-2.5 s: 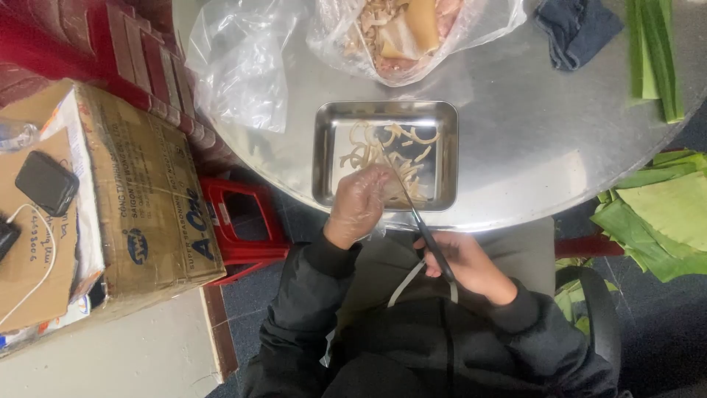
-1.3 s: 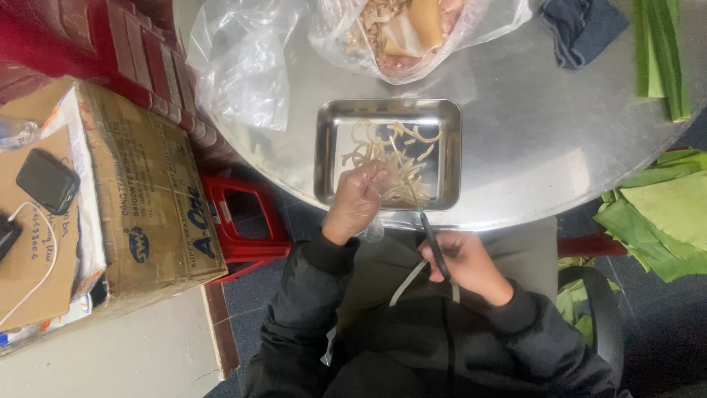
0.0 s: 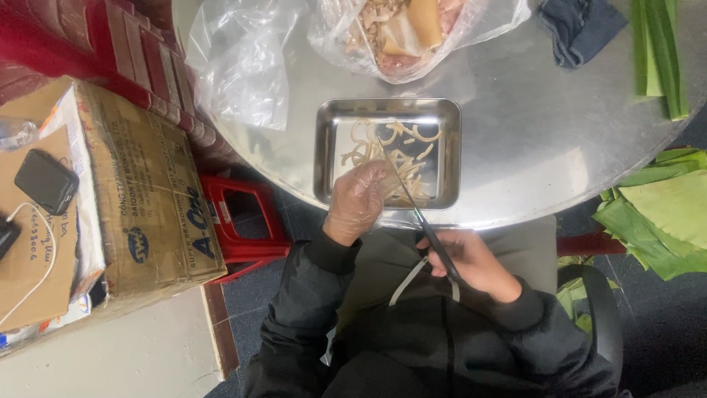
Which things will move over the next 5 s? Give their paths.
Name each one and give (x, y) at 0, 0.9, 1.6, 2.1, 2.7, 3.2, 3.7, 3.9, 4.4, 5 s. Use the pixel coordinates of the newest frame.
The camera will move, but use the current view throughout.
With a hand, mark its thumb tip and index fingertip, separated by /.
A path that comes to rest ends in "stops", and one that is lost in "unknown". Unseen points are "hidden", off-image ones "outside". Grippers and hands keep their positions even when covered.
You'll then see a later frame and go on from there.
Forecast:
left hand: (377, 173)/(390, 168) (376, 160)/(388, 169) (388, 172)/(397, 184) (387, 169)/(396, 173) (385, 171)/(394, 178) (386, 166)/(393, 176) (382, 162)/(383, 165) (381, 168)/(385, 172) (382, 168)/(385, 173) (377, 177)/(373, 177)
right hand: (425, 257)/(419, 253) (420, 256)/(422, 260) (419, 253)/(421, 260) (420, 260)/(415, 256) (422, 260)/(418, 257) (416, 258)/(421, 264) (414, 252)/(419, 261) (412, 253)/(416, 260) (412, 247)/(416, 254) (414, 259)/(406, 255)

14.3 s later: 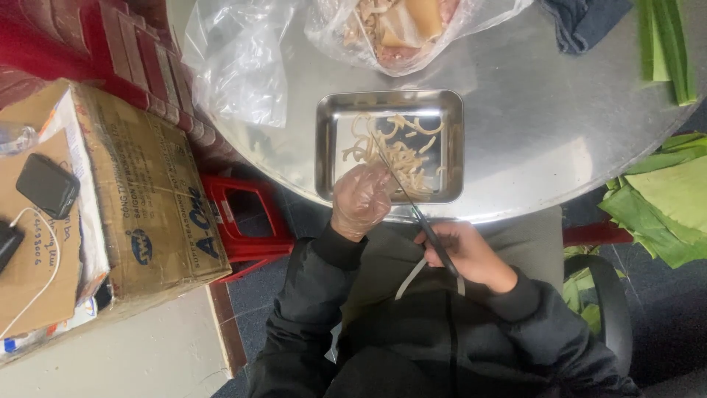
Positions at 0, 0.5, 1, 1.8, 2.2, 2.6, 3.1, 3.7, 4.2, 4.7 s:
left hand: (376, 178)/(385, 175) (376, 175)/(387, 174) (374, 165)/(379, 180) (389, 162)/(390, 184) (381, 162)/(384, 172) (378, 174)/(386, 167) (374, 169)/(384, 165) (379, 166)/(385, 186) (387, 163)/(391, 182) (397, 168)/(393, 163)
right hand: (419, 255)/(417, 247) (416, 253)/(418, 249) (414, 252)/(419, 254) (412, 246)/(419, 250) (414, 247)/(422, 253) (414, 251)/(418, 245) (410, 253)/(417, 251) (409, 251)/(419, 253) (410, 247)/(419, 251) (413, 238)/(424, 243)

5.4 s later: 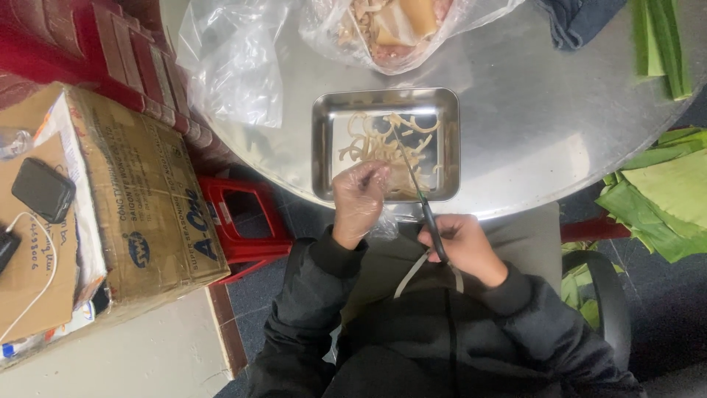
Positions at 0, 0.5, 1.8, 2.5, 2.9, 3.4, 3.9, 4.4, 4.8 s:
left hand: (386, 165)/(394, 165) (384, 167)/(380, 162) (388, 169)/(395, 169) (389, 165)/(390, 165) (390, 167)/(392, 168) (391, 168)/(396, 167) (377, 166)/(385, 168) (381, 171)/(391, 174) (378, 176)/(385, 179)
right hand: (413, 236)/(422, 242) (412, 246)/(414, 243) (410, 235)/(417, 241) (419, 253)/(417, 246) (416, 248)/(416, 243) (415, 247)/(418, 242) (412, 245)/(422, 247) (409, 243)/(418, 247) (404, 246)/(414, 249)

